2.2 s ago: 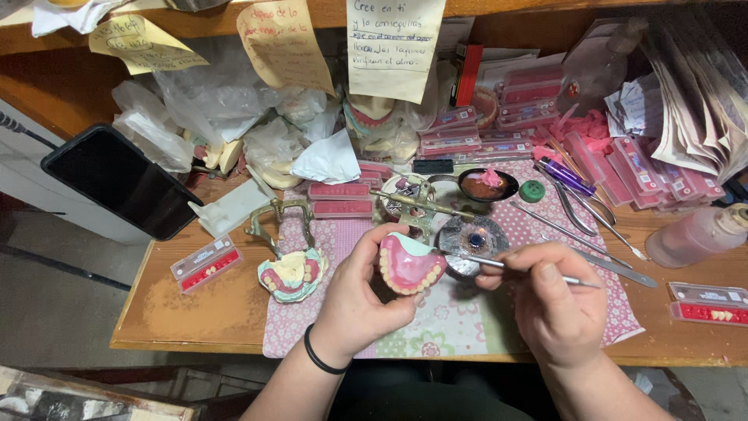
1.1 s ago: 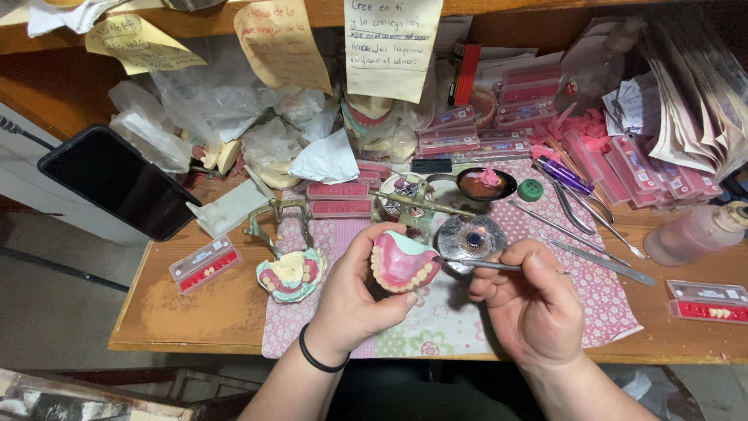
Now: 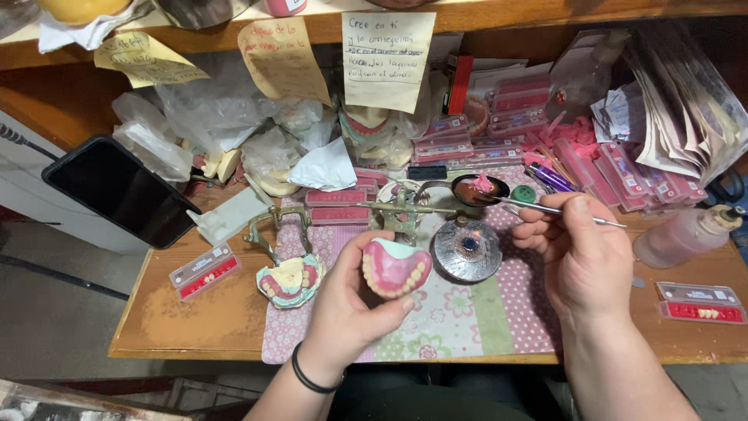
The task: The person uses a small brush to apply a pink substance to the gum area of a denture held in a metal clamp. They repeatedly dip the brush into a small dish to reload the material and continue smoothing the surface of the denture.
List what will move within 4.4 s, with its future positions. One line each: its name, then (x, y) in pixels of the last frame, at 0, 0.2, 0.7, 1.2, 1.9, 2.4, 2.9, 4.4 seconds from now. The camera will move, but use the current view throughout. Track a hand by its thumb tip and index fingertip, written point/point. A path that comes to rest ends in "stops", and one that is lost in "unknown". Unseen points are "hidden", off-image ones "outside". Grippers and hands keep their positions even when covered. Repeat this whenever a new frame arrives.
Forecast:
pink upper denture on a cast with brass clamp: (395, 268) (394, 283) (403, 290) (400, 290) (391, 286) (394, 289) (396, 289) (393, 297)
slim metal wax applicator tool: (554, 212) (564, 215) (512, 284) (539, 268) (564, 222) (496, 294) (498, 285) (486, 283)
left hand: (413, 300)/(390, 239) (407, 316)/(384, 247) (394, 325)/(388, 250) (396, 323)/(385, 252) (412, 325)/(399, 265) (418, 330)/(402, 267) (418, 327)/(404, 266) (418, 340)/(405, 270)
right hand: (575, 198)/(546, 200) (588, 203)/(558, 206) (536, 287)/(507, 284) (553, 267)/(526, 262) (580, 211)/(556, 210) (519, 295)/(492, 291) (526, 287)/(497, 281) (524, 272)/(492, 277)

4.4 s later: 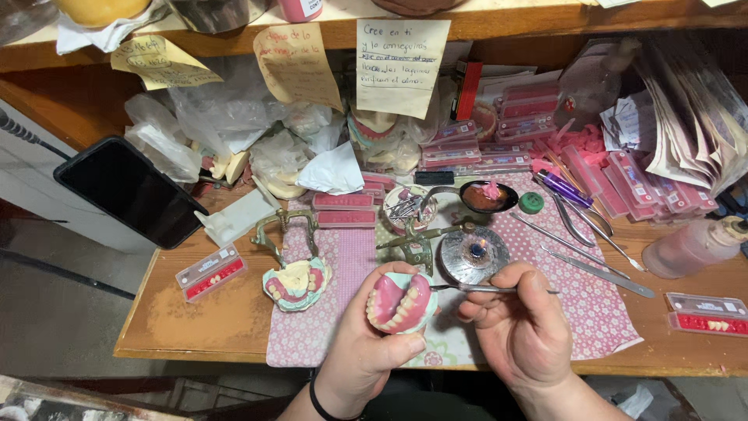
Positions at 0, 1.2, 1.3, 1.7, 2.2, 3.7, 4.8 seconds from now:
pink upper denture on a cast with brass clamp: (401, 301) (403, 299) (403, 299) (404, 293) (427, 291) (418, 250) (421, 253)
slim metal wax applicator tool: (493, 289) (496, 291) (497, 293) (504, 276) (485, 265) (559, 225) (509, 286)
left hand: (425, 344)/(412, 274) (425, 343)/(418, 277) (425, 344)/(419, 276) (432, 327)/(389, 263) (431, 321)/(385, 274) (417, 297)/(386, 286) (415, 295)/(383, 294)
right hand: (532, 278)/(500, 283) (525, 282)/(501, 285) (526, 283)/(501, 288) (491, 303)/(488, 285) (418, 339)/(477, 285) (565, 221)/(556, 216) (515, 292)/(500, 287)

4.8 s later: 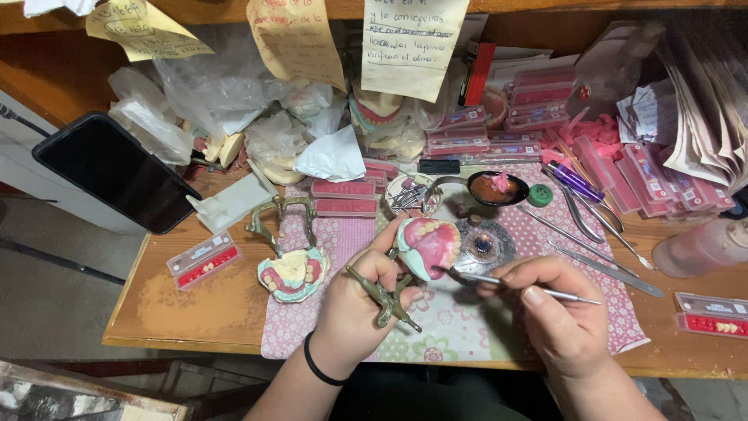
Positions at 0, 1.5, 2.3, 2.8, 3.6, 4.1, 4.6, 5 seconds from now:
slim metal wax applicator tool: (520, 287) (515, 281) (577, 262) (576, 227) (522, 273) (521, 280) (529, 292) (506, 293)
right hand: (527, 293)/(510, 287) (520, 290)/(500, 277) (566, 255)/(554, 249) (589, 222)/(572, 220) (536, 282)/(518, 270) (533, 288)/(512, 278) (538, 300)/(519, 293) (515, 304)/(495, 283)

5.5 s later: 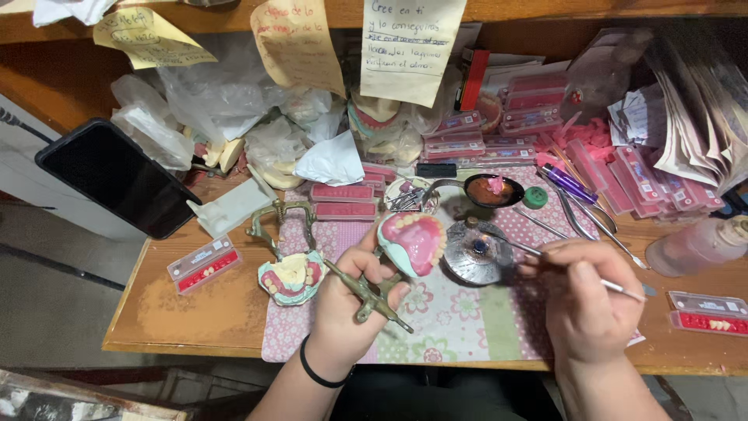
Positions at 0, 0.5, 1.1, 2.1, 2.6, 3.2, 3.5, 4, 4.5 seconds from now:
pink upper denture on a cast with brass clamp: (410, 243) (400, 243) (416, 245) (418, 248) (422, 249) stops
slim metal wax applicator tool: (561, 264) (553, 258) (556, 257) (556, 259) (556, 257) (550, 274) (503, 297) stops
left hand: (405, 287)/(378, 281) (406, 295)/(365, 277) (421, 294)/(385, 279) (413, 293)/(389, 274) (417, 296)/(390, 277) stops
right hand: (577, 265)/(556, 261) (556, 245)/(541, 250) (561, 247)/(546, 249) (561, 246)/(545, 249) (560, 246)/(546, 248) (565, 271)/(544, 265) (519, 299)/(492, 289) (510, 305)/(487, 292) (514, 307)/(491, 294)

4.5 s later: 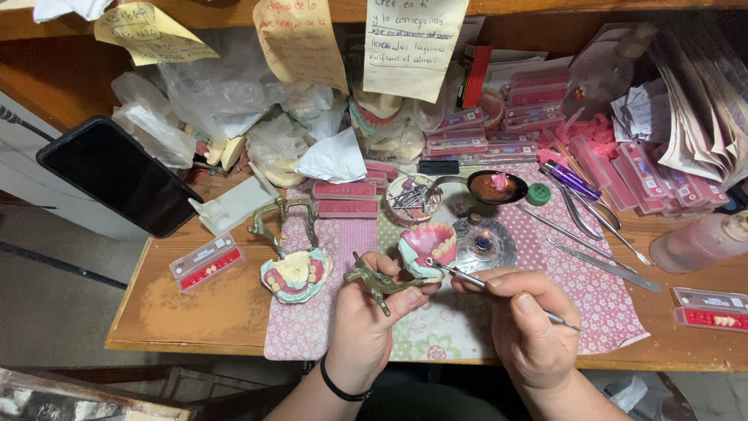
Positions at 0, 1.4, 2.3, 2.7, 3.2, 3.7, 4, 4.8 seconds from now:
slim metal wax applicator tool: (503, 295) (512, 291) (490, 299) (510, 295) (513, 274) (543, 263) (567, 247) (580, 210)
left hand: (423, 292)/(393, 275) (411, 289)/(394, 273) (414, 291)/(395, 273) (407, 290)/(391, 275) (402, 289)/(391, 271) (401, 287)/(393, 269) (419, 295)/(386, 270) (434, 301)/(404, 280)
right hand: (519, 302)/(495, 289) (528, 296)/(504, 281) (499, 304)/(476, 290) (526, 300)/(504, 288) (531, 275)/(509, 266) (555, 261)/(531, 254) (570, 236)/(550, 234) (594, 198)/(573, 199)

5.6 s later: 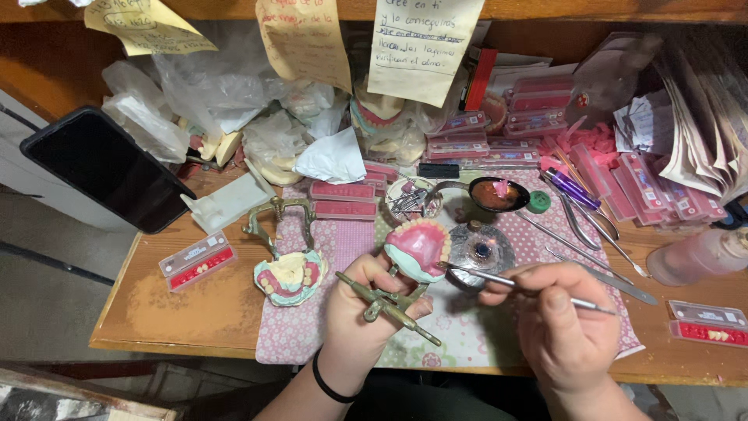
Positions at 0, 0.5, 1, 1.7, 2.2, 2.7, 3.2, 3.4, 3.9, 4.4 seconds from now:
slim metal wax applicator tool: (528, 288) (523, 302) (530, 294) (520, 299) (519, 303) (520, 301) (519, 299) (520, 295) (588, 268) (584, 228)
right hand: (549, 294)/(524, 283) (535, 312)/(515, 296) (543, 306)/(518, 285) (526, 303)/(498, 291) (521, 306)/(498, 298) (521, 305)/(501, 295) (520, 304)/(500, 293) (520, 300)/(503, 290) (581, 262)/(556, 256) (606, 217)/(573, 217)

